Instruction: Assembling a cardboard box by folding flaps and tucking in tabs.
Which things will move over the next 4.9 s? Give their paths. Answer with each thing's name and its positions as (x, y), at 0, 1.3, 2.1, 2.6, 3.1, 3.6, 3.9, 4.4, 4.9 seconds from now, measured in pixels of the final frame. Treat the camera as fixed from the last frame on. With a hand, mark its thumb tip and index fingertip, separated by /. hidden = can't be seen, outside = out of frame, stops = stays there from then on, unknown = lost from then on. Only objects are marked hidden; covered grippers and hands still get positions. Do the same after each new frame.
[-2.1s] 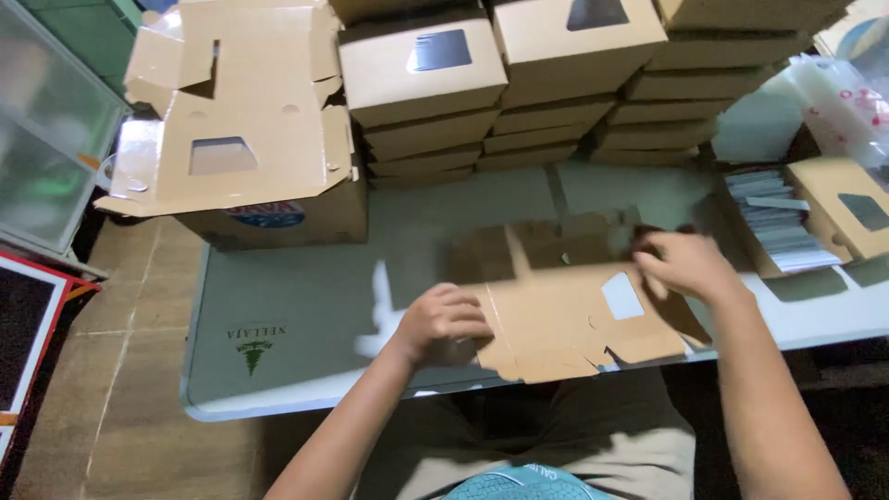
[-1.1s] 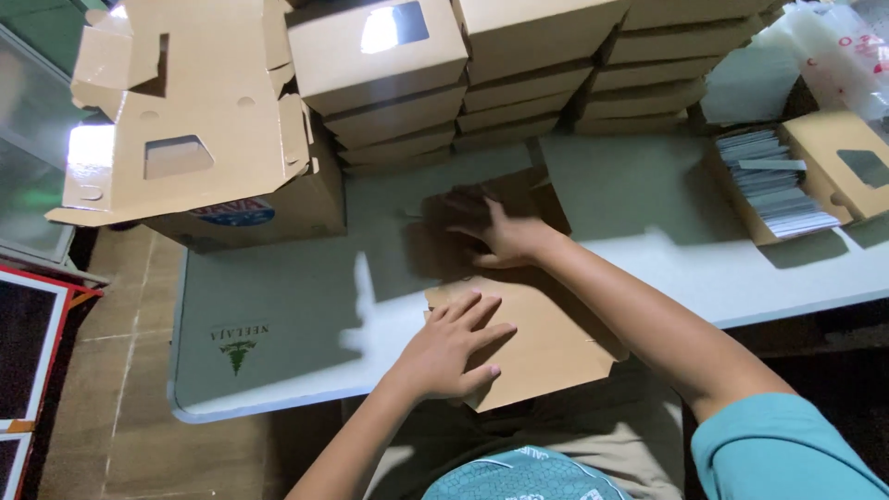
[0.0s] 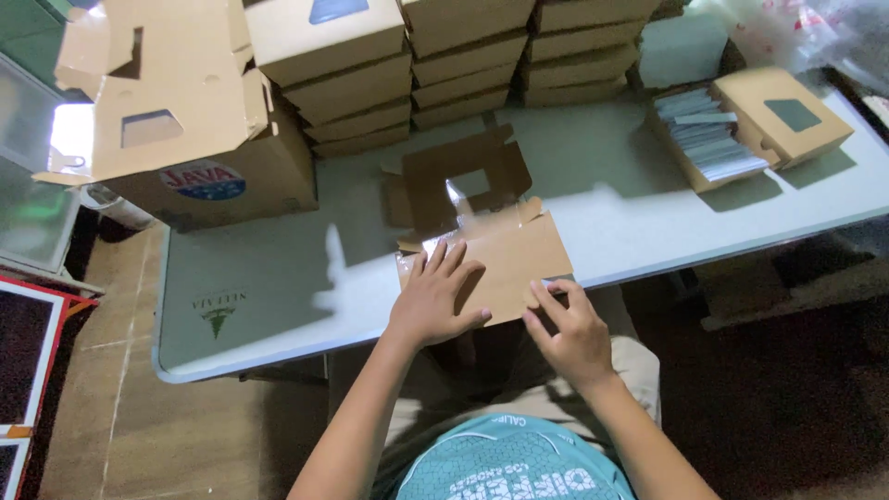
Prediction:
brown cardboard box blank with window: (474, 232) (480, 221) (467, 225) (464, 223) (462, 222) (463, 224) (463, 223) (451, 234) (459, 259)
left hand: (492, 315)/(481, 270) (442, 321)/(433, 308) (431, 329)/(424, 313) (433, 284)/(428, 264) (434, 278)/(455, 253) (488, 302)/(462, 244) (491, 304)/(464, 243) (499, 251)/(457, 249) (504, 284)/(491, 238)
right hand: (526, 314)/(534, 287) (531, 301)/(544, 296) (532, 310)/(553, 294) (523, 264)/(552, 279) (507, 268)/(521, 247) (513, 313)/(513, 305) (517, 295)/(537, 256) (488, 295)/(495, 280) (514, 273)/(522, 245)

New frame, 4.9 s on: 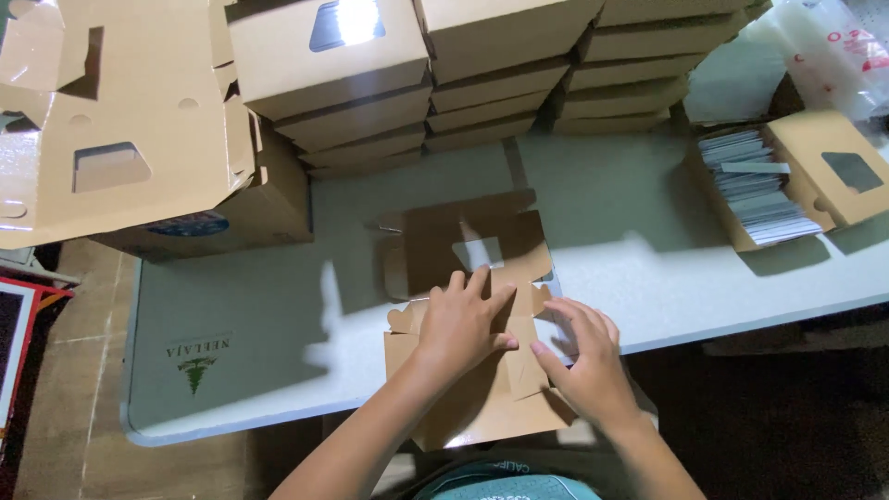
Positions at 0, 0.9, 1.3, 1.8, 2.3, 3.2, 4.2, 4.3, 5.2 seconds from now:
brown cardboard box blank with window: (469, 315) (479, 341) (480, 339) (484, 347) (481, 343) (473, 343) (485, 336) (484, 336) (492, 326)
left hand: (517, 343)/(505, 289) (538, 367)/(532, 309) (540, 369)/(538, 313) (541, 378)/(530, 328) (420, 269)/(385, 242) (430, 280)/(415, 235) (397, 326)/(395, 265) (400, 336)/(401, 272) (428, 328)/(393, 268)
right hand: (534, 344)/(543, 308) (526, 305)/(537, 284) (549, 263)/(547, 250) (504, 269)/(517, 233) (496, 276)/(507, 251) (428, 275)/(437, 261) (418, 295)/(427, 258) (422, 291)/(444, 264) (452, 333)/(448, 301)

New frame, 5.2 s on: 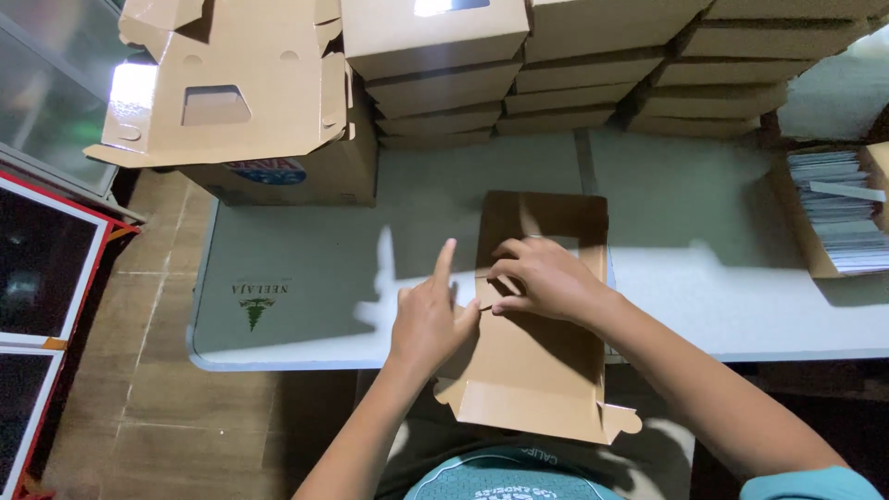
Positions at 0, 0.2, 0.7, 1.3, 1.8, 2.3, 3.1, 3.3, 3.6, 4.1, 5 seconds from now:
brown cardboard box blank with window: (539, 311) (541, 307) (541, 290) (526, 259) (531, 259) (524, 258) (512, 253) (511, 252) (507, 249) (503, 250) (511, 245)
left hand: (475, 304)/(449, 240) (448, 312)/(424, 245) (492, 339)/(504, 271) (467, 362)/(423, 302) (481, 370)/(520, 341) (470, 374)/(446, 323) (477, 311)/(482, 260) (478, 311)/(494, 270) (483, 310)/(489, 274) (473, 339)/(476, 278) (438, 278)/(426, 288)
right hand: (497, 312)/(496, 282) (493, 305)/(494, 279) (509, 289)/(496, 269) (487, 355)/(493, 321) (523, 334)/(515, 303) (575, 376)/(575, 331) (542, 323)/(561, 297) (539, 323)/(561, 296) (537, 327)/(563, 299) (561, 323)/(585, 293) (591, 281)/(595, 264)

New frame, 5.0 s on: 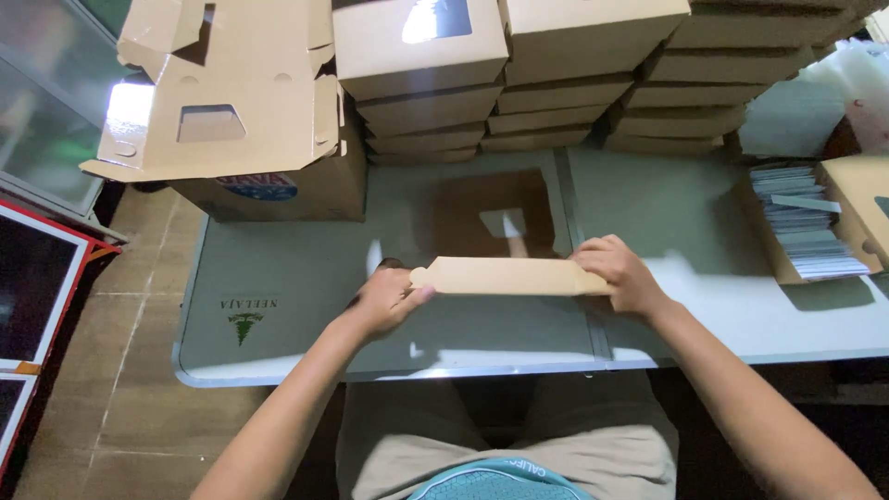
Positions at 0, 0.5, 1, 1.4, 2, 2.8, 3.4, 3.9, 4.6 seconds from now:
brown cardboard box blank with window: (497, 258) (490, 247) (492, 237) (490, 240) (495, 240) (518, 318) (526, 325) (517, 341) (524, 341)
left hand: (427, 291)/(416, 302) (454, 276)/(426, 253) (443, 243)/(407, 254) (462, 262)/(417, 215) (457, 262)/(415, 226) (485, 359)/(499, 332) (497, 362)/(508, 342) (486, 347)/(495, 320) (471, 356)/(487, 325)
right hand: (575, 292)/(578, 276) (558, 260)/(558, 220) (553, 235)/(580, 249) (541, 239)/(561, 245) (552, 244)/(569, 223) (636, 355)/(608, 331) (565, 237)/(559, 228) (558, 375)/(545, 363) (599, 307)/(575, 288)

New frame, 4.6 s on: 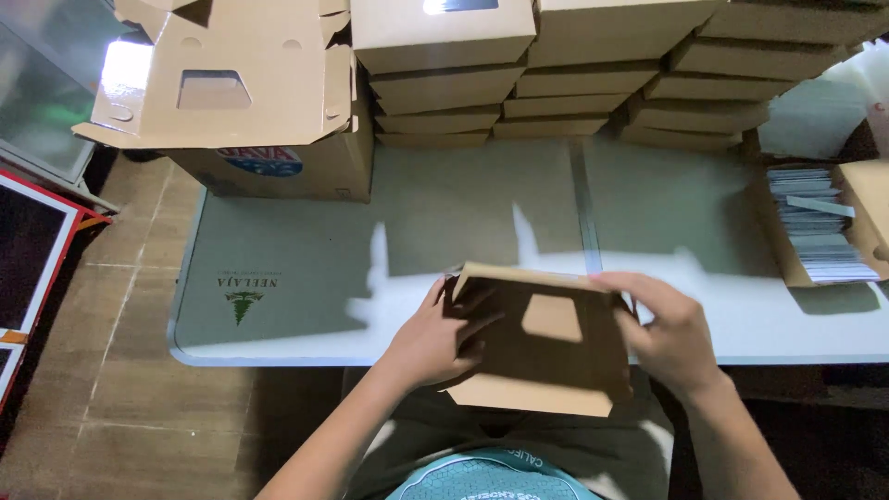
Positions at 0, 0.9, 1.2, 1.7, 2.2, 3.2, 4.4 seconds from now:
brown cardboard box blank with window: (535, 333) (537, 309) (529, 306) (548, 313) (554, 318) (555, 315) (533, 345)
left hand: (479, 346)/(495, 315) (496, 344)/(513, 296) (492, 247)/(469, 203) (474, 209)/(477, 201) (476, 241)/(494, 237) (532, 340)/(539, 296) (528, 341)/(515, 297)
right hand: (613, 303)/(592, 282) (561, 246)/(578, 218) (578, 243)/(549, 211) (604, 226)/(595, 215) (621, 249)/(599, 244) (714, 316)/(659, 257) (576, 315)/(552, 284)

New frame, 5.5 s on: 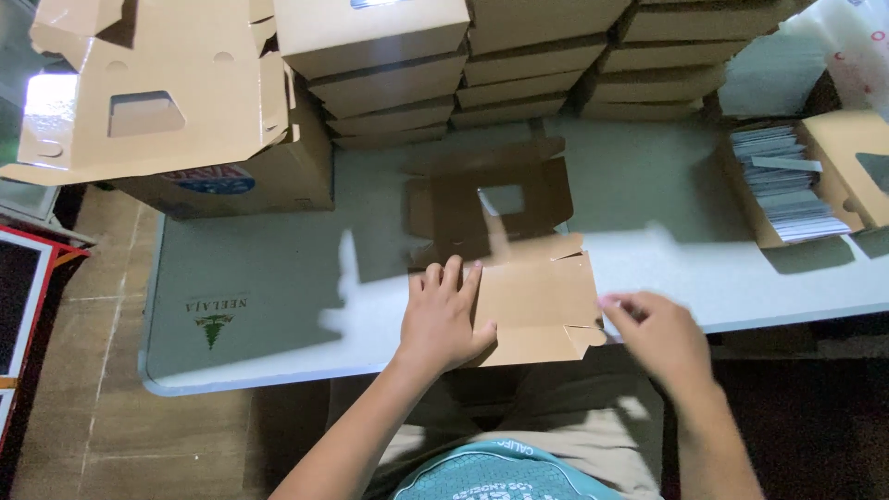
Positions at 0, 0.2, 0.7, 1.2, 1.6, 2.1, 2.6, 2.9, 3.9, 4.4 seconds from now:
brown cardboard box blank with window: (496, 254) (494, 253) (487, 255) (484, 254) (487, 259) (486, 267) (478, 261) (469, 262) (474, 270) (460, 280)
left hand: (495, 326)/(474, 269) (495, 326)/(474, 270) (513, 318)/(537, 282) (523, 305)/(536, 298) (532, 321)/(544, 311) (530, 317)/(538, 308) (533, 315)/(535, 295) (536, 307)/(538, 295) (558, 292)/(540, 294) (546, 292)/(552, 282)
right hand: (602, 299)/(610, 304) (577, 335)/(594, 311) (552, 338)/(547, 316) (570, 327)/(555, 315) (551, 324)/(558, 338) (543, 329)/(558, 349) (543, 319)/(548, 337) (546, 333)/(552, 320) (555, 337)/(577, 304) (562, 312)/(572, 292)

